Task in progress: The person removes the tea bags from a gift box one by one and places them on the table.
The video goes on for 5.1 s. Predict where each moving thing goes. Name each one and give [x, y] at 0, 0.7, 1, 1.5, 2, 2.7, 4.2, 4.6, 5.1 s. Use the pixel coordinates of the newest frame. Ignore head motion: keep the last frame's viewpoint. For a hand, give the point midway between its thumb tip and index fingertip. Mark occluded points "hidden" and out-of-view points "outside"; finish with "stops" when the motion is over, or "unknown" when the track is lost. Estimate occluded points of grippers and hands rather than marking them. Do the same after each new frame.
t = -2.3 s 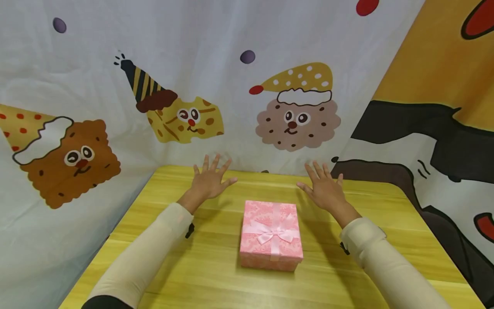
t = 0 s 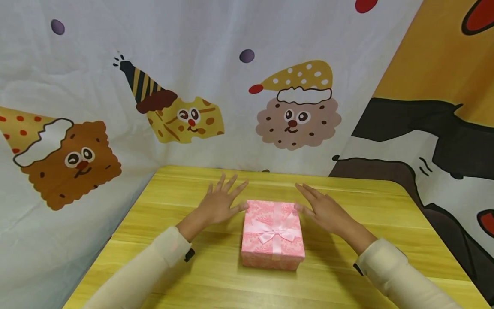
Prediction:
pink gift box lid with bow: [272, 230] [272, 230] [272, 230] [272, 230] [273, 229] [272, 228] [261, 213] [247, 211] [230, 211]
right hand: [298, 195] [296, 207] [295, 215] [294, 216] [293, 215] [293, 214] [283, 199] [269, 197] [255, 197]

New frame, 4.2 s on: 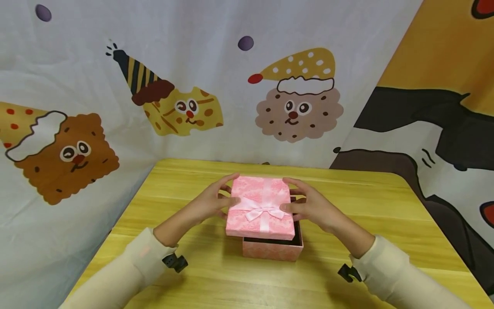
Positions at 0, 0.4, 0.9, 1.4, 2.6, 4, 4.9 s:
pink gift box lid with bow: [261, 207] [247, 205] [229, 206] [212, 206] [198, 211] [198, 222] [199, 222]
left hand: [241, 186] [228, 186] [212, 187] [194, 187] [186, 195] [185, 207] [186, 200]
right hand: [283, 192] [269, 191] [255, 191] [238, 193] [222, 197] [209, 212] [214, 208]

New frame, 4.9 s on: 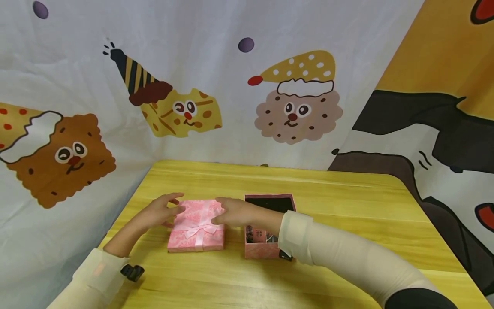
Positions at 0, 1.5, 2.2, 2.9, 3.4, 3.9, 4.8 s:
left hand: [184, 202] [223, 192] [244, 197] [252, 204] stops
right hand: [213, 210] [251, 196] [271, 200] [271, 211] [264, 220] [265, 225] [258, 227]

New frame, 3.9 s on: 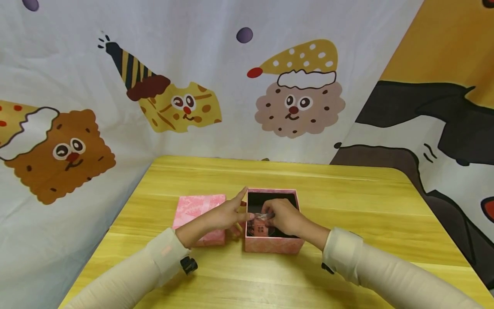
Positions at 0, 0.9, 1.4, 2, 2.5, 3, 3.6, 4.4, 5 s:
dark tea bag with red label: [261, 227] [264, 224] [265, 221] [271, 216] [286, 211] [308, 196] [320, 192] [314, 199] [313, 202]
right hand: [265, 221] [259, 223] [261, 216] [267, 208] [281, 200] [304, 185] [319, 181] [316, 189] [317, 192]

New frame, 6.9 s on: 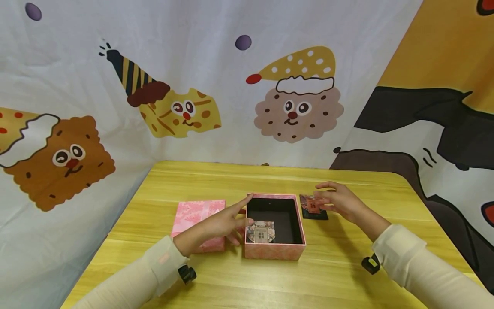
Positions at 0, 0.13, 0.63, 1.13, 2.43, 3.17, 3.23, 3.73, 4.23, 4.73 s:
right hand: [316, 190] [315, 190] [309, 190] [302, 192] [276, 204] [264, 210] [264, 211] [264, 218] [262, 233] [259, 225]

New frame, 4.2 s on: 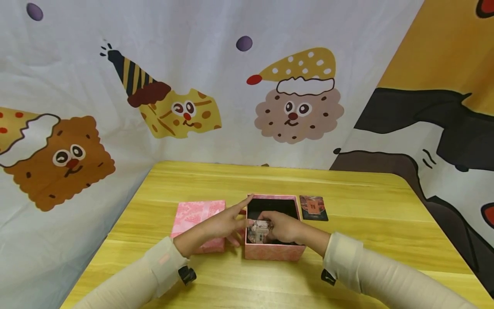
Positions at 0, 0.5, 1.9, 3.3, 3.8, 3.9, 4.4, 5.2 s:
dark tea bag with beige label: [260, 232] [261, 228] [270, 221] [324, 221] [319, 237] stops
right hand: [262, 234] [259, 226] [268, 210] [323, 210] [319, 228] [319, 229] [320, 232] [318, 222]

